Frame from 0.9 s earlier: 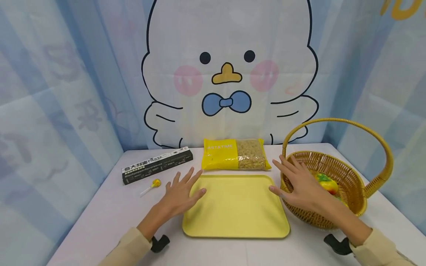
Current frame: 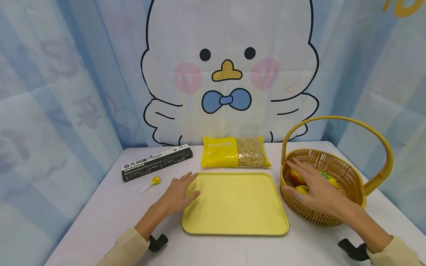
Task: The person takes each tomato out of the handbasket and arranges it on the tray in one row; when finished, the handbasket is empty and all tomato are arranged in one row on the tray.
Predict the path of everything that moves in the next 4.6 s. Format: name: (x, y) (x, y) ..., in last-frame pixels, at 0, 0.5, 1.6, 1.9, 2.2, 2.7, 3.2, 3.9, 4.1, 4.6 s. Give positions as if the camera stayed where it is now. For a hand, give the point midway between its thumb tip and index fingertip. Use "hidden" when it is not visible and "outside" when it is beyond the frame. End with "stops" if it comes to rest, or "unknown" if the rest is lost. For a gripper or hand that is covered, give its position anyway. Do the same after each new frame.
yellow-red tomato: (303, 192) (303, 192) (303, 192) (303, 192) (303, 192) (305, 192) (305, 190) (306, 183) (305, 180) (302, 178)
left hand: (199, 182) (198, 182) (197, 184) (195, 185) (194, 187) (194, 189) stops
right hand: (285, 175) (293, 180) (298, 192) (298, 194) (297, 194) (297, 191) (297, 187) (297, 180) (298, 178) (294, 176)

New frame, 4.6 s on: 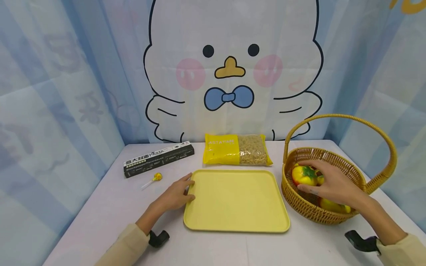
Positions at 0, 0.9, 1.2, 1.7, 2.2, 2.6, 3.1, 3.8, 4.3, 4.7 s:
yellow-red tomato: (304, 177) (297, 172) (293, 170) (284, 169) (273, 171) (266, 172) (259, 173) (249, 175) (242, 175) (238, 175)
right hand: (297, 175) (287, 172) (285, 169) (275, 168) (266, 170) (259, 171) (253, 171) (243, 173) (237, 174) (233, 173)

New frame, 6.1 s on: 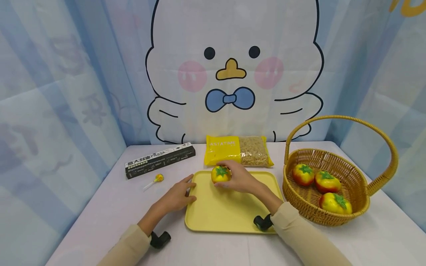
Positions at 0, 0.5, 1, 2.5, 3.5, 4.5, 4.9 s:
yellow-red tomato: (221, 175) (214, 175) (208, 174) (201, 172) stops
right hand: (217, 174) (210, 174) (204, 172) (197, 170) (197, 169) (212, 168) (227, 164)

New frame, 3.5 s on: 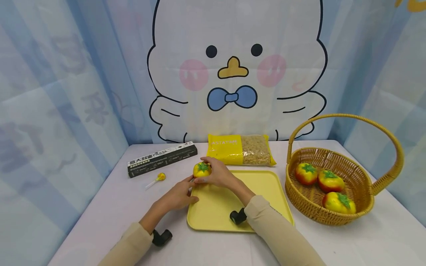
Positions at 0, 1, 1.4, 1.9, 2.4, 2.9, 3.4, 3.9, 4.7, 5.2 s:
right hand: (199, 168) (214, 167) (229, 163) (251, 161) (263, 161) (274, 161) (286, 164) (295, 163) (301, 165) (299, 168)

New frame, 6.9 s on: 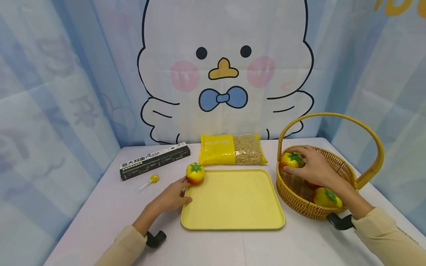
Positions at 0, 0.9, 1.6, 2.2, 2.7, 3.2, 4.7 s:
yellow-red tomato: (292, 162) (279, 161) (263, 164) (253, 166) (244, 168) (236, 169) (216, 173)
right hand: (285, 160) (272, 160) (258, 163) (248, 165) (239, 166) (231, 168) (212, 173)

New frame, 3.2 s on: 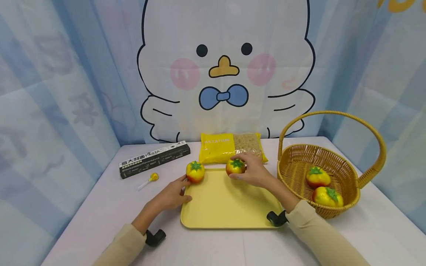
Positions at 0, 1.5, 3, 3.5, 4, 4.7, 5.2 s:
yellow-red tomato: (236, 168) (216, 171) stops
right hand: (231, 167) (212, 172) (213, 169) (227, 169) (246, 169) (275, 167) (295, 166)

